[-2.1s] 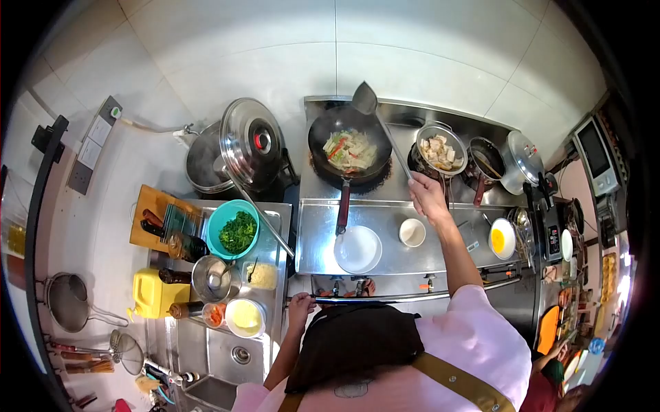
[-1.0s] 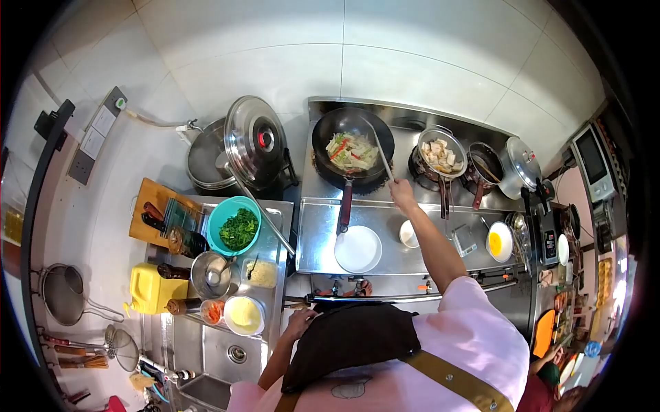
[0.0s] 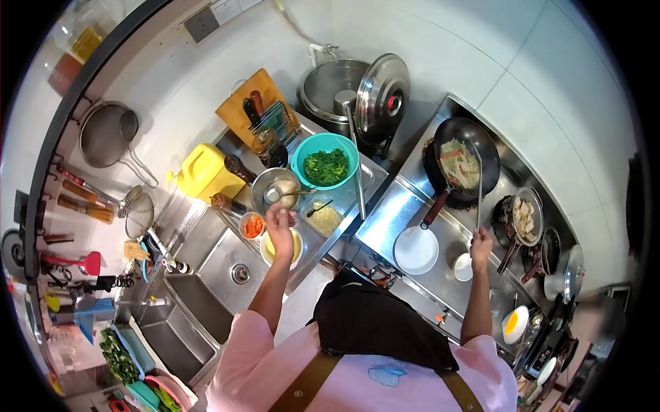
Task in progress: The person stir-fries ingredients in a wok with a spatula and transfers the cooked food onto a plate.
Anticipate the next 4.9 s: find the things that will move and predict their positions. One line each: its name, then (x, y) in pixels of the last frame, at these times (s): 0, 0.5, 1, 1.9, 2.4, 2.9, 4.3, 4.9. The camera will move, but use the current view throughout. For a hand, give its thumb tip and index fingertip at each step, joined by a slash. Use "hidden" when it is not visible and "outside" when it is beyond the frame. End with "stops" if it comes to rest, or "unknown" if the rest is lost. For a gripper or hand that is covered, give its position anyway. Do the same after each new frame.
long-handled metal spatula: (481, 180) (469, 190) (467, 205) stops
black smartphone: hidden hidden hidden (357, 359) (356, 386) outside outside outside
left hand: (283, 211)/(281, 204) (338, 279)/(338, 274) (305, 292)/(305, 289) (346, 370)/(352, 369) (354, 398)/(357, 395) outside outside outside
right hand: (474, 228)/(475, 225) (467, 231)/(471, 225) (454, 295)/(455, 290) (370, 391)/(366, 385) outside/(359, 411) outside outside outside

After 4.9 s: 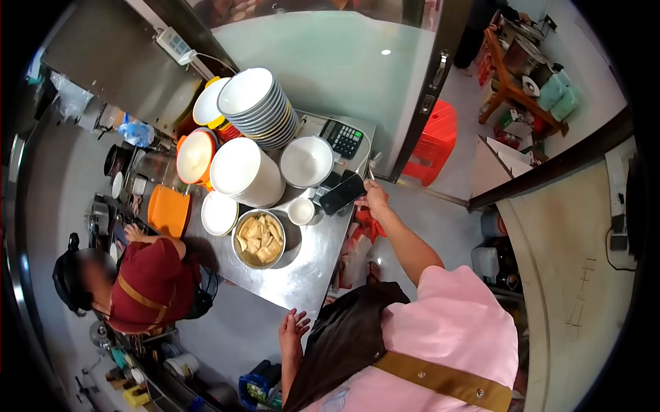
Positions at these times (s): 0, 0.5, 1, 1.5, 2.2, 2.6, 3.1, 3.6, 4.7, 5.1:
left hand: (291, 315)/(296, 310) (292, 331)/(297, 325) (256, 361)/(261, 354) (205, 382)/(209, 376) (180, 392)/(183, 391) (140, 372)/(142, 371) (126, 356)/(129, 355) (119, 353)/(121, 351) (131, 388)/(134, 393) (130, 392)/(133, 397)
right hand: (365, 179)/(359, 181) (349, 173)/(353, 167) (378, 271)/(379, 265) (296, 328)/(297, 325) (156, 340)/(158, 341) (124, 329)/(126, 330) (102, 315)/(102, 310) (94, 312)/(95, 310) (95, 317)/(96, 315) (91, 317)/(93, 316)

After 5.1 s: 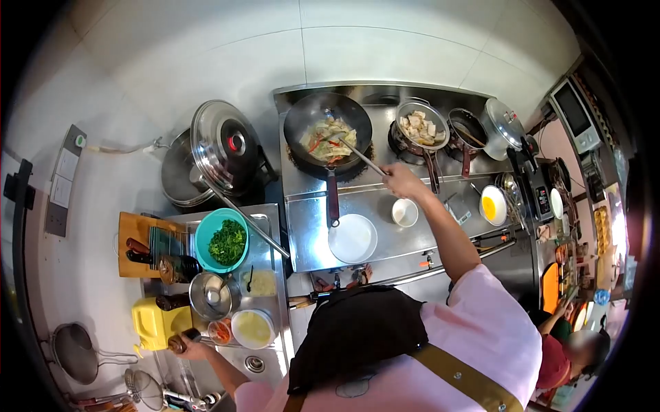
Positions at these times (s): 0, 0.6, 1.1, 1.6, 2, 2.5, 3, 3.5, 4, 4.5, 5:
long-handled metal spatula: (357, 153) (373, 163) (392, 142) (395, 145) (369, 159) (350, 157) (353, 164) (353, 164) (353, 164) (359, 158) (376, 129)
slim brown seasoning bottle: (184, 341) (215, 244) (307, 160) (297, 166) (296, 180) (171, 318) (186, 329) stops
yellow-capped sauce bottle with red and green label: (172, 301) (172, 301) (172, 301) (172, 301) (172, 301) (172, 301) (172, 301) (171, 301) (189, 300) (276, 169) (327, 71)
left hand: (178, 334)/(171, 344) (230, 234)/(205, 228) (322, 168)/(306, 155) (312, 175)/(294, 163) (313, 172)/(287, 163) (181, 311)/(159, 323) (182, 322)/(173, 335) (175, 295)/(168, 306) (171, 314)/(167, 302) (273, 164)/(260, 156) (339, 64)/(325, 59)
right hand: (384, 179)/(380, 176) (395, 189)/(394, 185) (410, 178)/(407, 169) (417, 183)/(414, 177) (392, 186)/(389, 179) (372, 192)/(370, 181) (384, 174)/(385, 158) (372, 176)/(373, 157) (271, 251)/(264, 246) (361, 175)/(361, 165) (400, 167)/(399, 154)

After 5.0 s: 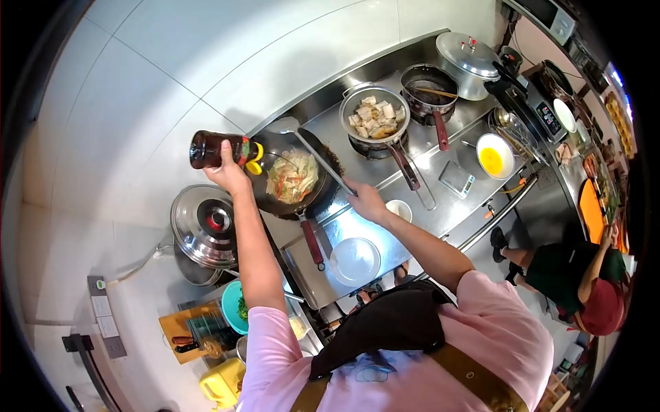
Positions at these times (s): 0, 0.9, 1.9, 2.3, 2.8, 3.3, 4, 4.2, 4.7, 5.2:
long-handled metal spatula: (318, 157) (321, 190) (321, 190) (321, 190) (321, 190) (309, 185) (309, 159) (309, 165) (305, 187) (288, 234)
yellow-capped sauce bottle with red and green label: (224, 150) (222, 259) (229, 366) stops
large yellow-capped soy sauce bottle: (222, 338) (222, 338) (222, 338) (216, 338) (227, 317) (234, 231) (217, 150) (209, 149) (219, 211) (196, 339)
left hand: (226, 141)/(213, 144) (204, 273)/(202, 262) (235, 361)/(232, 373) (218, 340)/(209, 347) (207, 330)/(214, 314) (227, 231)/(216, 228) (217, 141)/(206, 142) (208, 141)/(199, 141) (197, 213)/(200, 208) (194, 339)/(186, 344)
right hand: (351, 196)/(346, 179) (266, 225)/(266, 240) (307, 284)/(306, 276) (297, 310)/(292, 303) (251, 318)/(238, 296) (326, 211)/(327, 195) (343, 193)/(339, 179) (340, 197)/(336, 184) (320, 207)/(319, 193) (270, 286)/(265, 278)

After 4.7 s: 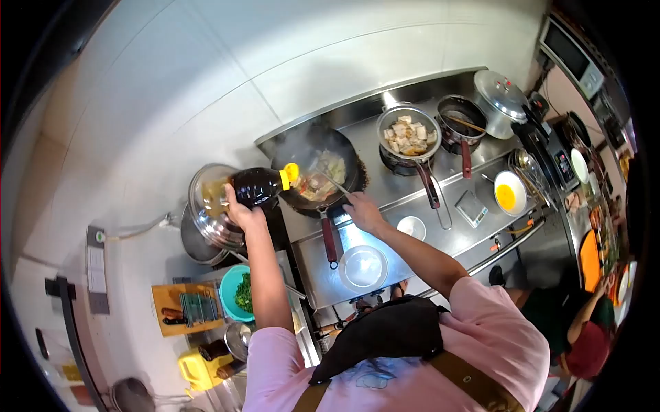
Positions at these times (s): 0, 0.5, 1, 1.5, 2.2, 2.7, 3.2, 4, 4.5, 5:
long-handled metal spatula: (336, 184) (317, 222) (334, 198) (327, 200) (335, 208) (323, 195) (349, 194) (330, 157) (345, 190) (330, 212)
large yellow-capped soy sauce bottle: (249, 188) (191, 313) (203, 321) (209, 319) stops
handful of chopped scallions: hidden hidden hidden hidden (248, 283) (242, 293) (253, 248) (301, 172) hidden hidden
left hand: (228, 185)/(231, 181) (191, 311)/(181, 314) (204, 317)/(191, 322) (224, 313)/(213, 314) (255, 289)/(251, 286) (239, 289)/(240, 286) (247, 246)/(248, 244) (291, 163)/(292, 162) (337, 231)/(338, 236) (335, 248)/(332, 256)
right hand: (347, 206)/(348, 193) (285, 271)/(280, 264) (366, 215)/(366, 210) (365, 218)/(363, 208) (382, 223)/(379, 214) (363, 211)/(358, 204) (378, 208)/(373, 204) (365, 159)/(369, 159) (398, 192)/(393, 185) (381, 224)/(375, 216)

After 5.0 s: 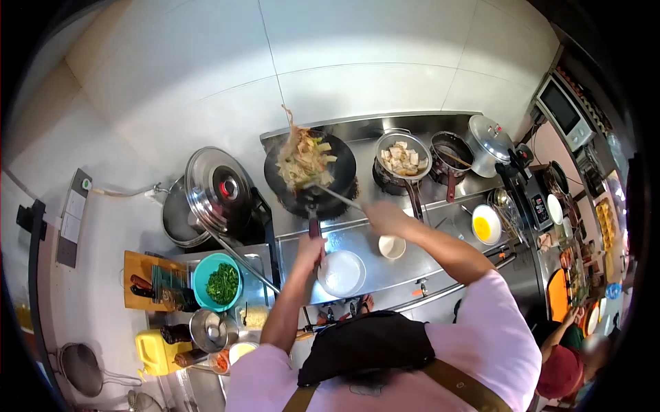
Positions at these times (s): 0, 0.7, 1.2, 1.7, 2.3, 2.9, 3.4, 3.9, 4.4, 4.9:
long-handled metal spatula: (338, 197) (341, 204) (340, 204) (337, 194) (331, 180) (332, 169) (323, 163) (320, 151) (341, 178) (335, 177)
left hand: (326, 241)/(322, 248) (328, 251)/(326, 260) (328, 248)/(326, 253) (328, 236)/(325, 239) stops
right hand: (377, 221)/(371, 213) (375, 224)/(370, 219) (378, 225)/(372, 218) (366, 211)/(360, 203) (355, 187)/(357, 185) (356, 171)/(357, 174) (345, 167)/(349, 168) (344, 156)/(346, 155) (384, 183)/(366, 181) (365, 160)/(361, 161)

